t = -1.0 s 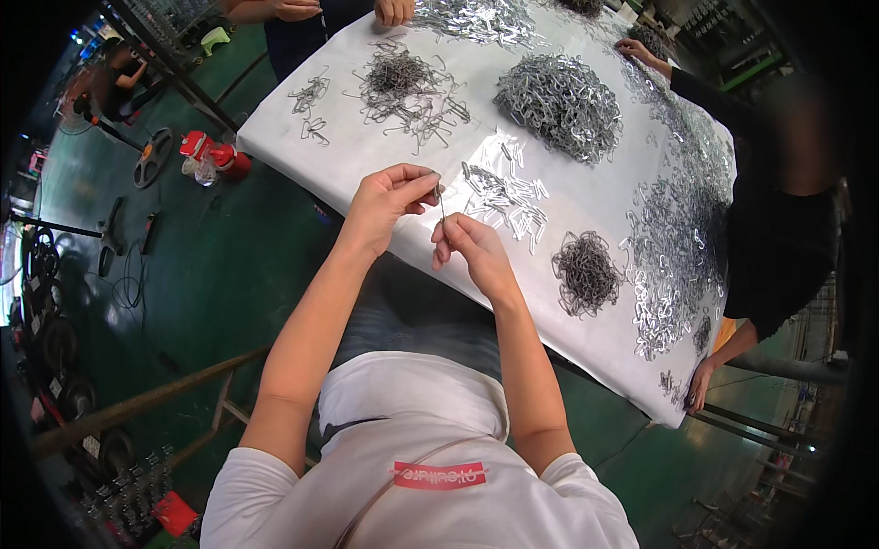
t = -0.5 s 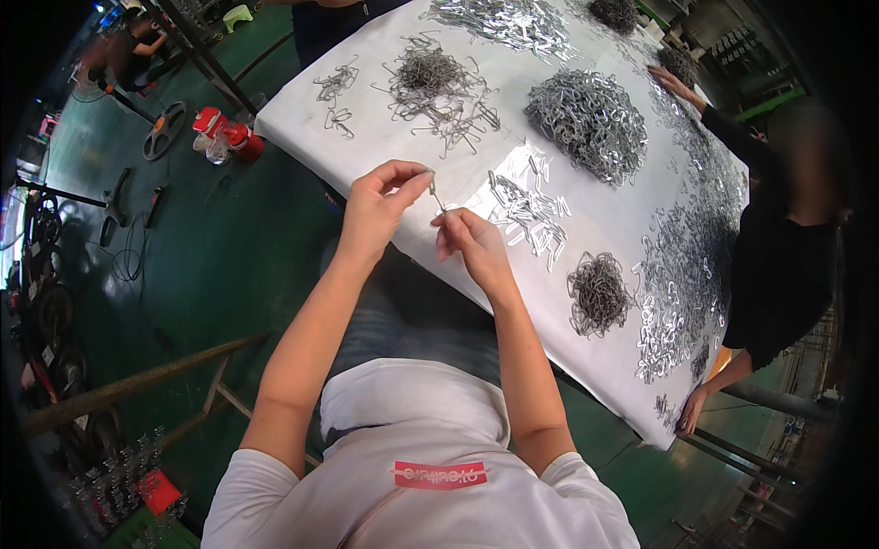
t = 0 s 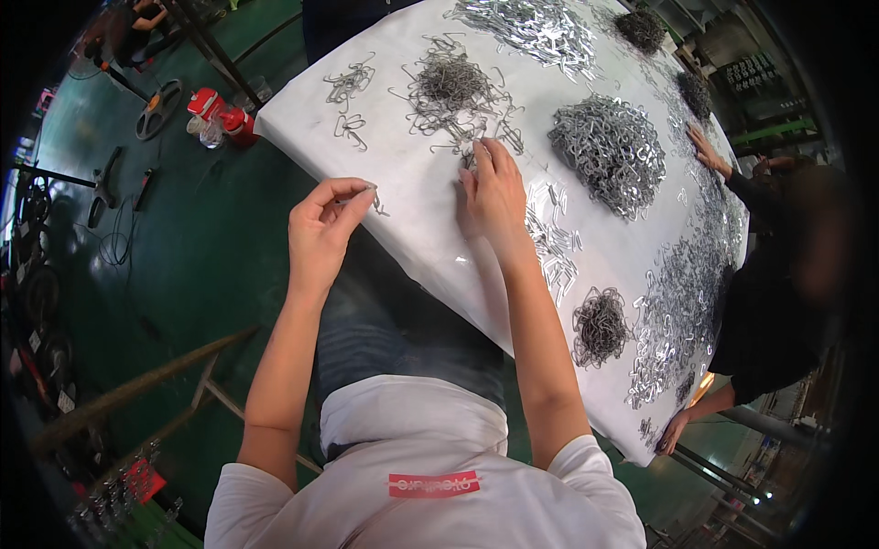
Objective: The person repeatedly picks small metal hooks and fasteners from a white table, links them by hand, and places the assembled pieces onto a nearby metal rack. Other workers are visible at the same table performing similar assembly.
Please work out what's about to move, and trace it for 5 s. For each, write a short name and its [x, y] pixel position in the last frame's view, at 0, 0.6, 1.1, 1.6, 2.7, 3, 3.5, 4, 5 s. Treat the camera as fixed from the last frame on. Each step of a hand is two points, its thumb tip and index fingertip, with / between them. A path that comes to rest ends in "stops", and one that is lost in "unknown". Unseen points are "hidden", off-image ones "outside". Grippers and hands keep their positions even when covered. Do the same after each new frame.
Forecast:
small linked metal hook and fastener: [378, 202] [374, 231] [382, 248] [444, 249] [563, 262] [526, 255] [492, 216] [456, 167] [489, 228]
bent wire hook: hidden hidden [492, 166] [493, 208] hidden hidden hidden hidden hidden
bent wire hook: hidden hidden [460, 194] [460, 194] [460, 194] [473, 195] [500, 198] hidden hidden
bent wire hook: hidden hidden hidden hidden hidden hidden hidden [500, 157] [509, 212]
left hand: [369, 194]/[368, 186] [369, 230]/[368, 220] [375, 247]/[375, 237] [437, 257]/[437, 245] [476, 230]/[475, 219] [479, 192]/[480, 186] [499, 197]/[505, 181] [450, 170]/[446, 145] [474, 234]/[471, 186]
right hand: [464, 170]/[473, 144] [456, 165]/[458, 147] [500, 167]/[504, 162] [496, 210]/[492, 211] [557, 266]/[562, 265] [525, 259]/[531, 254] [490, 221]/[498, 217] [500, 156]/[501, 154] [510, 219]/[532, 202]

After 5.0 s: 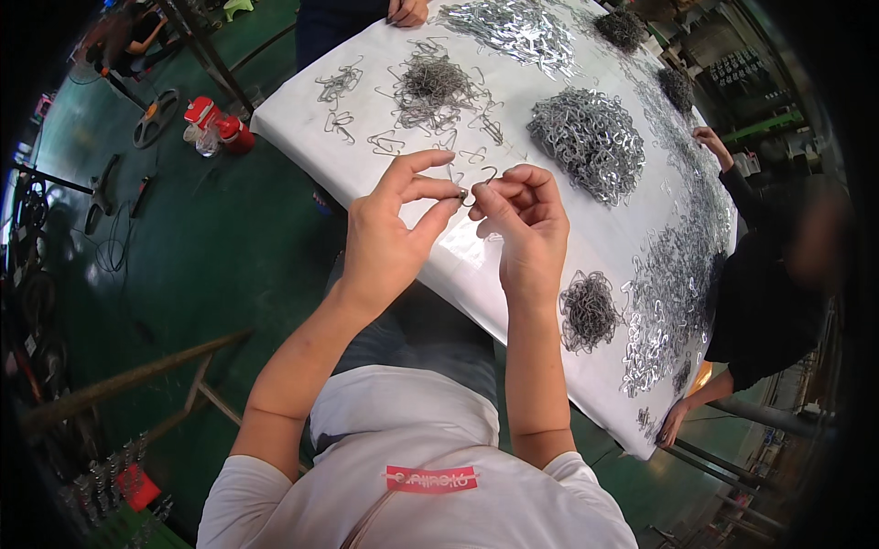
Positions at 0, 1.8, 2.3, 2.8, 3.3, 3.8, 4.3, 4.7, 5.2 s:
small linked metal hook and fastener: [463, 195] [512, 180] [368, 198] [383, 298] [424, 308] [440, 311] [442, 318] [447, 327] [446, 310]
bent wire hook: hidden hidden [438, 168] [416, 269] [433, 300] [451, 301] hidden hidden hidden
flat silver fastener: hidden hidden hidden hidden hidden hidden hidden [523, 227] [454, 259]
left hand: [450, 202]/[444, 157] [526, 151]/[523, 143] [363, 191]/[359, 176] [378, 305]/[379, 296] [412, 313]/[414, 303] [425, 314]/[428, 305] [437, 262]/[444, 249] [510, 241]/[519, 236] [448, 266]/[454, 252]
right hand: [482, 186]/[504, 172] [509, 187]/[534, 179] [441, 152]/[449, 153] [418, 272]/[430, 252] [438, 304]/[457, 294] [451, 307]/[472, 301] [448, 330]/[474, 330] [449, 334]/[473, 336] [447, 315]/[467, 312]

